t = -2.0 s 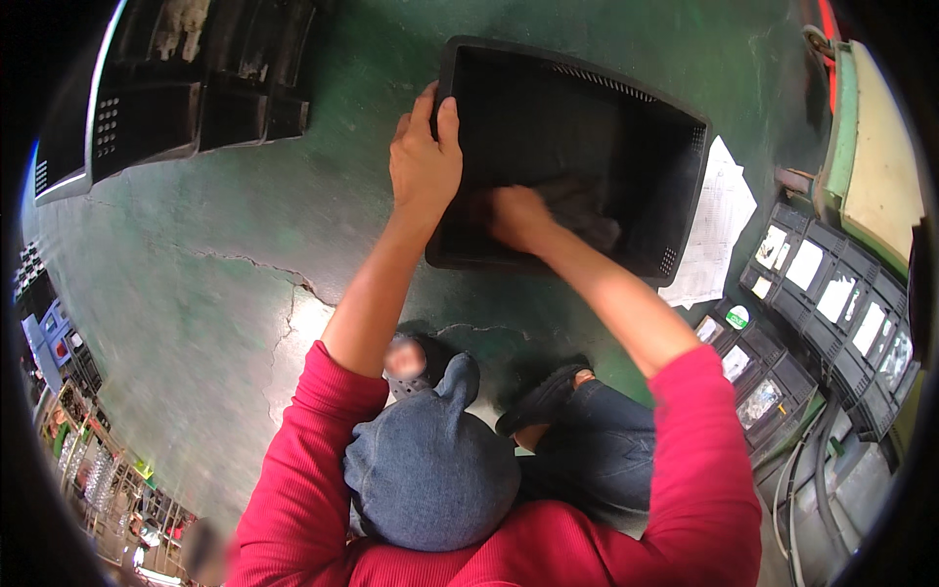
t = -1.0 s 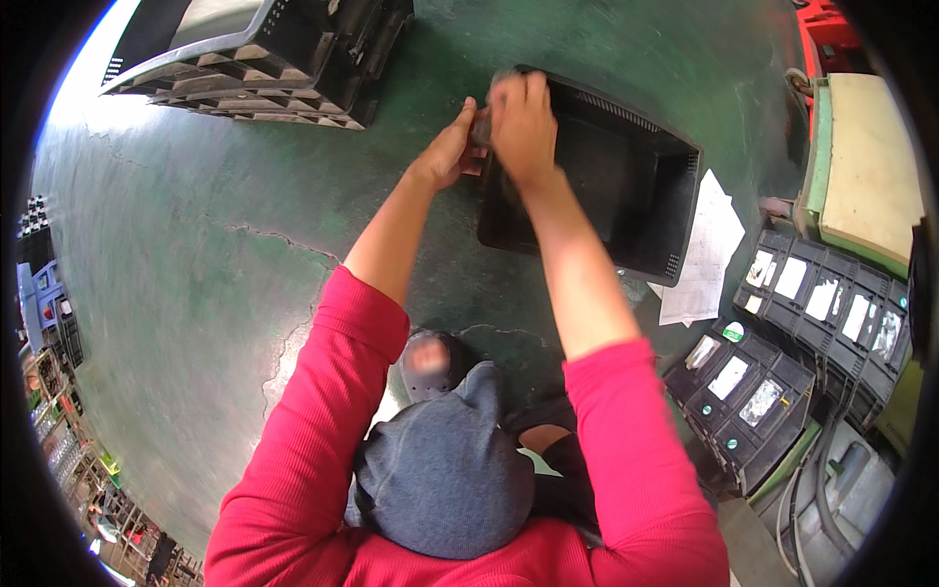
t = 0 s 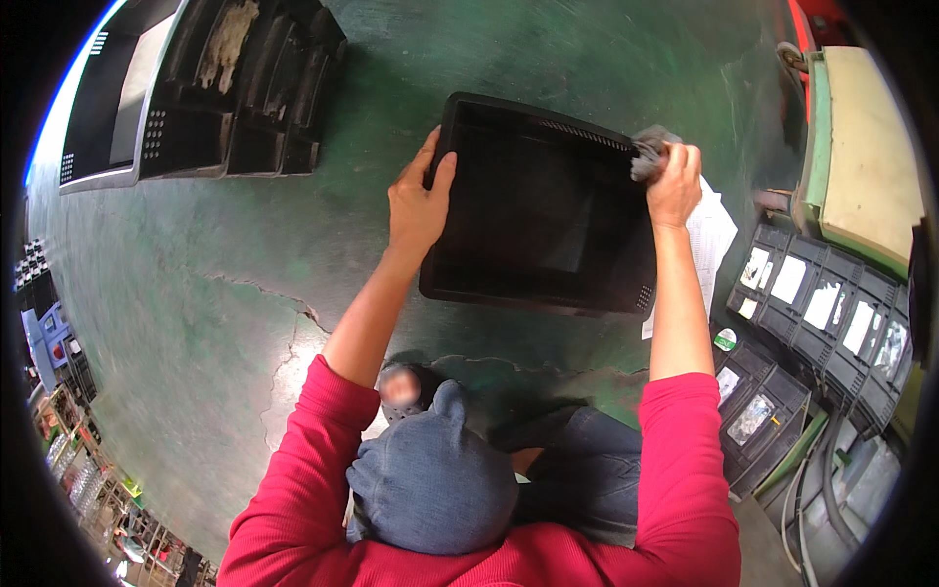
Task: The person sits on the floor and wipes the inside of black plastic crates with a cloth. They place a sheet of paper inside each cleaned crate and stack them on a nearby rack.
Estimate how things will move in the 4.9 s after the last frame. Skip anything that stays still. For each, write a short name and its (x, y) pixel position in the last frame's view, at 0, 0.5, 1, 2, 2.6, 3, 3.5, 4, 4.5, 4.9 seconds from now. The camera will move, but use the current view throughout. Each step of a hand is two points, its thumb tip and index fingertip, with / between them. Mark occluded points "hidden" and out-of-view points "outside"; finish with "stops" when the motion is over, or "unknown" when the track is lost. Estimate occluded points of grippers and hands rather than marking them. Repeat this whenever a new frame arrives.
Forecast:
black plastic crate: (543, 205) (554, 211) (560, 219) (580, 242) (619, 274) (619, 274) (619, 274) (619, 274) (553, 224) (566, 179)
grey wiping cloth: (651, 153) (544, 123) (656, 217) (643, 320) (489, 330) (463, 341) (364, 351) (342, 356) (351, 371) (271, 268)
white paper sheet: (710, 242) (710, 242) (710, 242) (710, 242) (686, 253) (723, 278) (565, 172) (540, 216) (527, 214) (554, 176)
left hand: (453, 157)/(437, 133) (445, 156)/(426, 138) (449, 150)/(430, 128) (507, 179)/(483, 131) (490, 254)/(550, 284) (454, 265)/(517, 292) (333, 291)/(393, 303) (310, 310)/(359, 316) (314, 321)/(365, 328) (251, 243)/(213, 226)
right hand: (648, 147)/(650, 138) (581, 114)/(585, 114) (664, 219)/(675, 216) (659, 310)/(660, 309) (641, 299)/(652, 295) (771, 311)/(774, 316) (709, 236)/(707, 225) (555, 217)/(569, 178) (573, 211)/(609, 167) (689, 199)/(689, 185)

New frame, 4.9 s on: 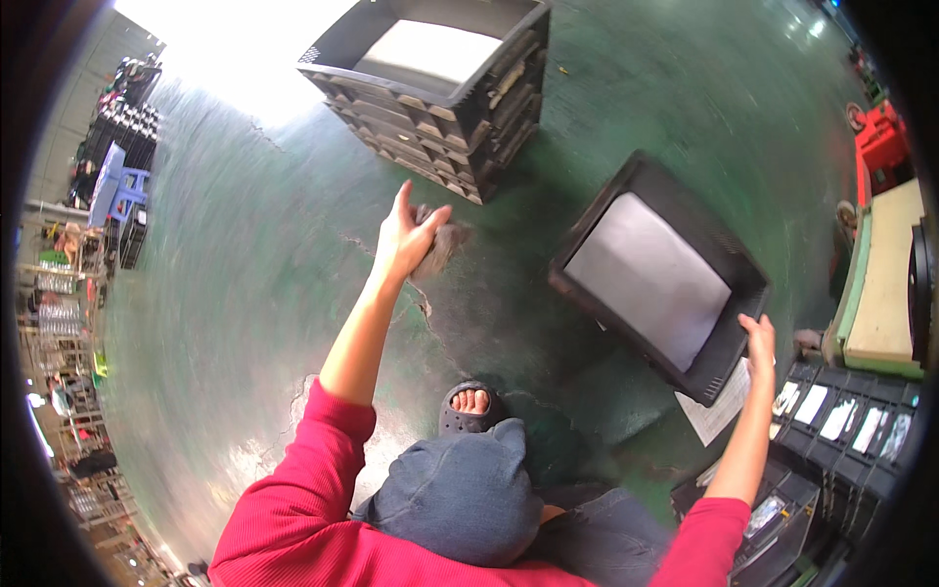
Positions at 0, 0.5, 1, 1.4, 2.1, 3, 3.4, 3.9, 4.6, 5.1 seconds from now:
black plastic crate: (660, 276) (501, 45) (413, 23) (401, 30) (412, 17) stops
grey wiping cloth: (440, 242) (489, 186) (488, 194) (485, 198) (377, 165) (684, 460) (701, 513) (667, 417) (471, 370) (499, 356)
white paper sheet: (648, 279) (542, 40) (451, 6) (428, 7) hidden hidden hidden hidden hidden hidden
yellow-stained black crate: (778, 525) (778, 525) (778, 525) (778, 525) (778, 525) (769, 547) (773, 553) (800, 576) (647, 285) (629, 280)
white printed paper sheet: hidden hidden hidden hidden hidden (764, 550) (767, 550) (733, 458) (627, 285) (607, 293)
left hand: (445, 213)/(407, 189) (495, 156)/(407, 137) (487, 169)/(413, 144) (484, 168)/(409, 146) (395, 145)/(367, 125) (711, 466)/(705, 461) (741, 499)/(723, 487) (677, 445)/(668, 439) (497, 348)/(506, 353) (528, 326)/(515, 303)
right hand: (741, 315)/(743, 308) (706, 38)/(692, 61) outside outside (772, 506)/(802, 513) (743, 529)/(761, 532) (745, 539)/(759, 539) unknown

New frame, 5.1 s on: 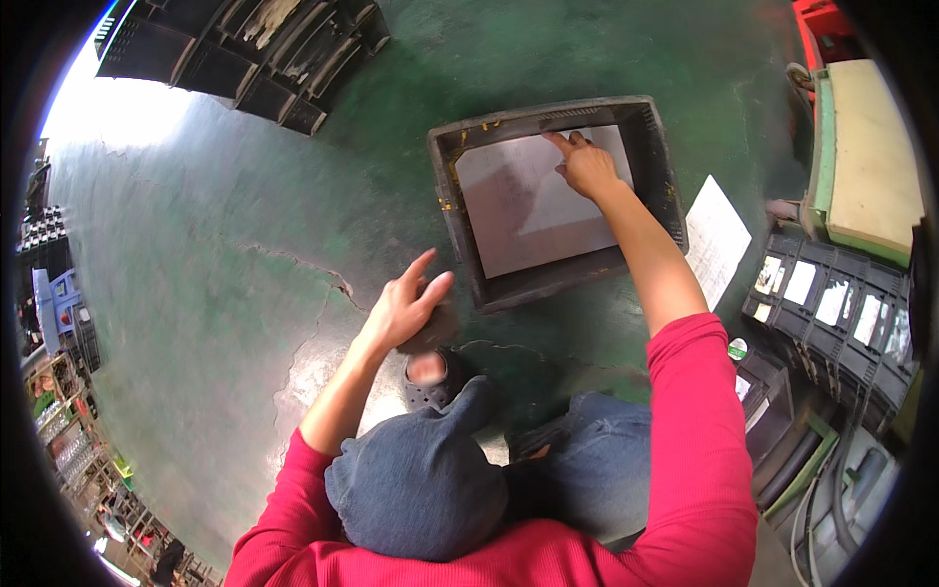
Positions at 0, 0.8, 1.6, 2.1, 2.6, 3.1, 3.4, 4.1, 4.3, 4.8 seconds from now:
grey wiping cloth: (431, 323) (453, 309) (457, 307) (426, 344) (391, 360) (414, 338) (469, 352) (639, 382) (647, 365) (510, 320)
yellow-stained black crate: (558, 203) (558, 203) (563, 188) (613, 65) (593, 7) stops
white printed paper sheet: (540, 201) (714, 164) (692, 268) stops
black crate with white label: (763, 404) (763, 404) (763, 404) (763, 404) (763, 404) (754, 423) (752, 425) (730, 420) (750, 435) (761, 370)
dirty smudged paper sheet: hidden hidden hidden hidden (777, 421) (770, 425) (768, 427) (748, 425) (796, 440) (716, 345)
black crate with green sticker: (709, 368) (709, 368) (709, 368) (709, 368) (709, 368) (717, 389) (712, 385) (688, 337) (677, 363) (690, 375)
left hand: (449, 282)/(431, 254) (474, 279)/(435, 239) (478, 257)/(442, 214) (424, 304)/(415, 262) (387, 325)/(388, 294) (420, 302)/(429, 264) (486, 326)/(505, 298) (684, 354)/(670, 332) (686, 344)/(675, 319) (562, 316)/(541, 308)
right hand: (562, 171)/(551, 135) (761, 200)/(787, 184) (673, 182)/(676, 191) (676, 117)/(682, 135) (707, 244)/(746, 214) (739, 434)/(755, 432) (730, 427)/(749, 427) (685, 405)/(699, 408) (731, 450)/(738, 450) (740, 446)/(764, 389)

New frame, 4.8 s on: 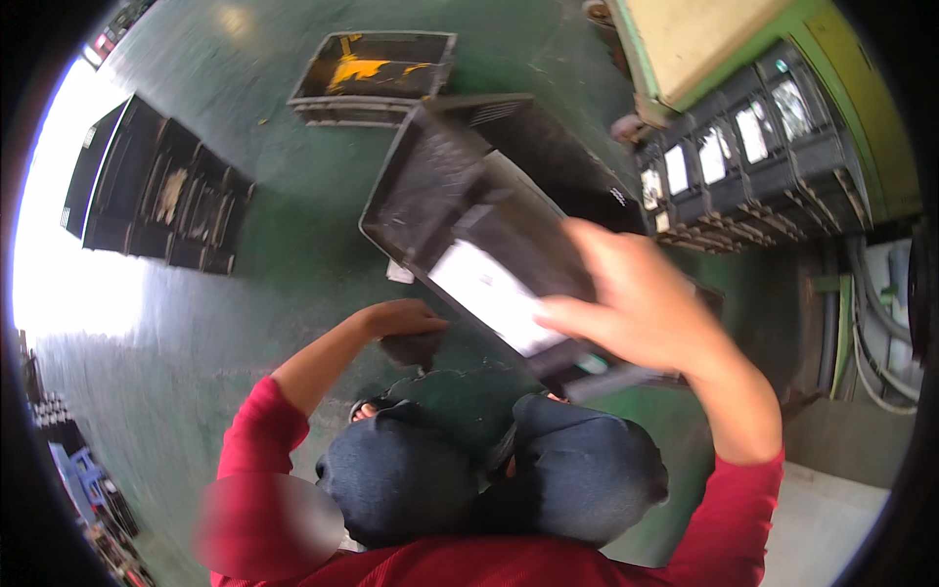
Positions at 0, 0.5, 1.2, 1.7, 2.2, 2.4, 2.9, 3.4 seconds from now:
grey wiping cloth: (412, 346) (324, 401) (337, 389) (339, 388) (338, 398) (334, 400) (357, 377) (369, 375)
black crate with white label: (506, 235) (405, 238) (415, 247) stops
dirty smudged paper sheet: (560, 267) (394, 243) (412, 254) (403, 252) (628, 199) (613, 176) (557, 166) (557, 166)
black crate with green sticker: (633, 338) (655, 357) stops
left hand: (449, 324)/(440, 328) (328, 363)/(342, 364) (347, 355)/(360, 355) (352, 353)/(363, 352) (344, 362)/(355, 360) (340, 366)/(351, 364) (364, 344)/(361, 341) (374, 345)/(368, 345)
right hand: (553, 317)/(567, 256) (344, 303)/(357, 278) (473, 226)/(479, 215) (467, 224)/(478, 206) (652, 238)/(656, 242) (665, 247)/(651, 260) (410, 289)/(403, 277) (384, 319)/(388, 321)

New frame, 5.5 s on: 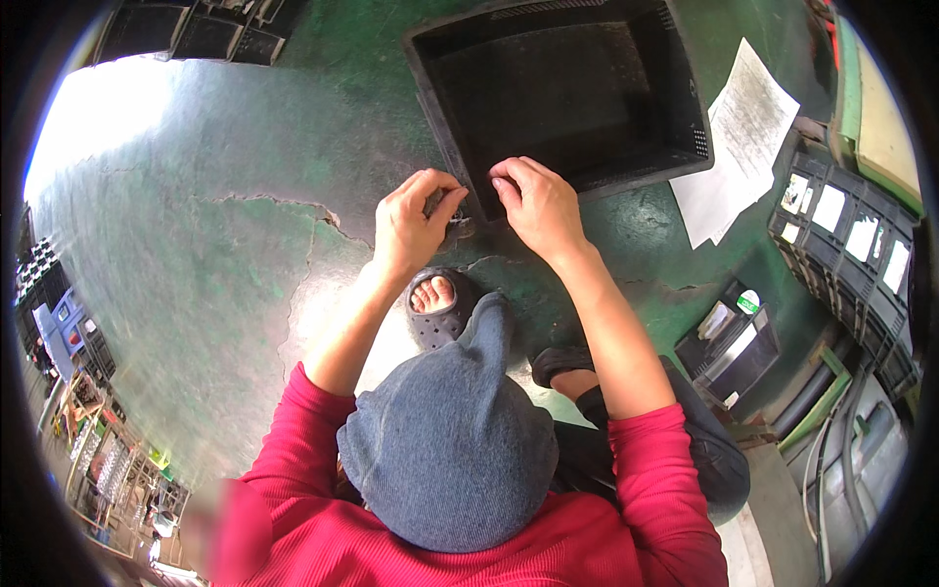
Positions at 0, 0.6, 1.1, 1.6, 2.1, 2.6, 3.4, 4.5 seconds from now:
grey wiping cloth: (448, 217) (457, 221) (429, 200) (442, 217) (448, 241) (451, 258) (361, 258) (349, 281)
black crate with white label: (558, 100) (560, 103) (560, 104) (559, 106) (555, 105) (555, 105) (579, 108) (703, 108)
left hand: (459, 194)/(452, 189) (461, 193)/(455, 188) (460, 198)/(464, 193) (458, 205)/(452, 200) (463, 210)/(454, 195) (471, 230)/(461, 202) (348, 210)/(358, 196) (356, 222)/(384, 177)
right hand: (499, 180)/(500, 175) (493, 189)/(491, 180) (498, 191)/(492, 181) (491, 188)/(490, 180) (472, 205)/(472, 198) (512, 175)/(510, 165) (699, 109)/(706, 114) (814, 185)/(778, 174)

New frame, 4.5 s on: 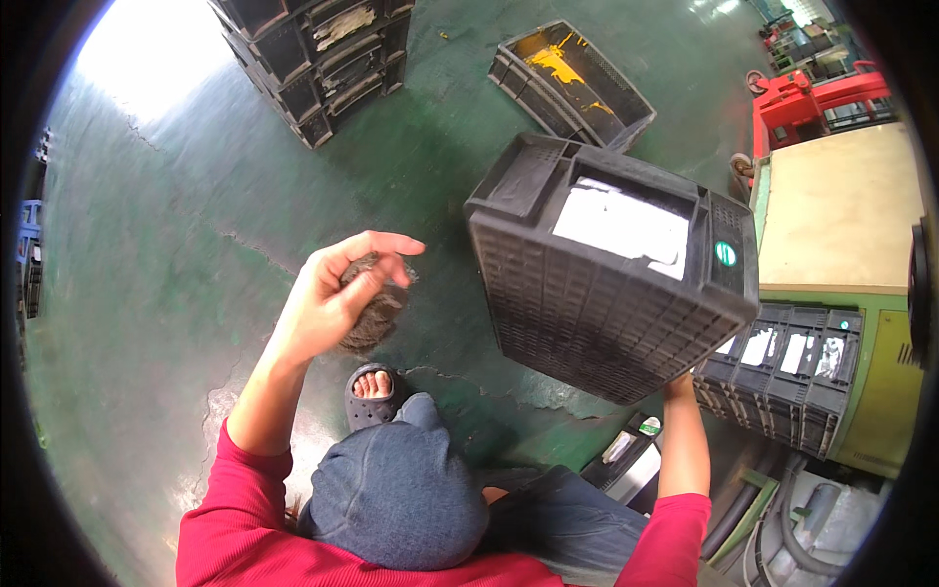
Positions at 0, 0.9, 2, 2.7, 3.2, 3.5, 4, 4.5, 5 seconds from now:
grey wiping cloth: (373, 304) (391, 254) (518, 235) (544, 277) (447, 282) (518, 263) (454, 273) (511, 279) (491, 258)
black crate with white label: (609, 264) (513, 253) (507, 260) (505, 265) (507, 267) (514, 261) stops
left hand: (394, 268)/(417, 251) (394, 160)/(431, 160) (433, 205)/(416, 173) (430, 205)/(416, 171) (434, 206)/(424, 168) (440, 207)/(427, 172) (442, 203)/(428, 169) stops
right hand: (694, 307)/(665, 306) (534, 327)/(542, 314) (466, 240)/(480, 221) (556, 307)/(548, 299) (472, 313)/(457, 304) (516, 269)/(510, 254) (454, 303)/(443, 300) (493, 296)/(481, 290) (453, 272)/(446, 264)

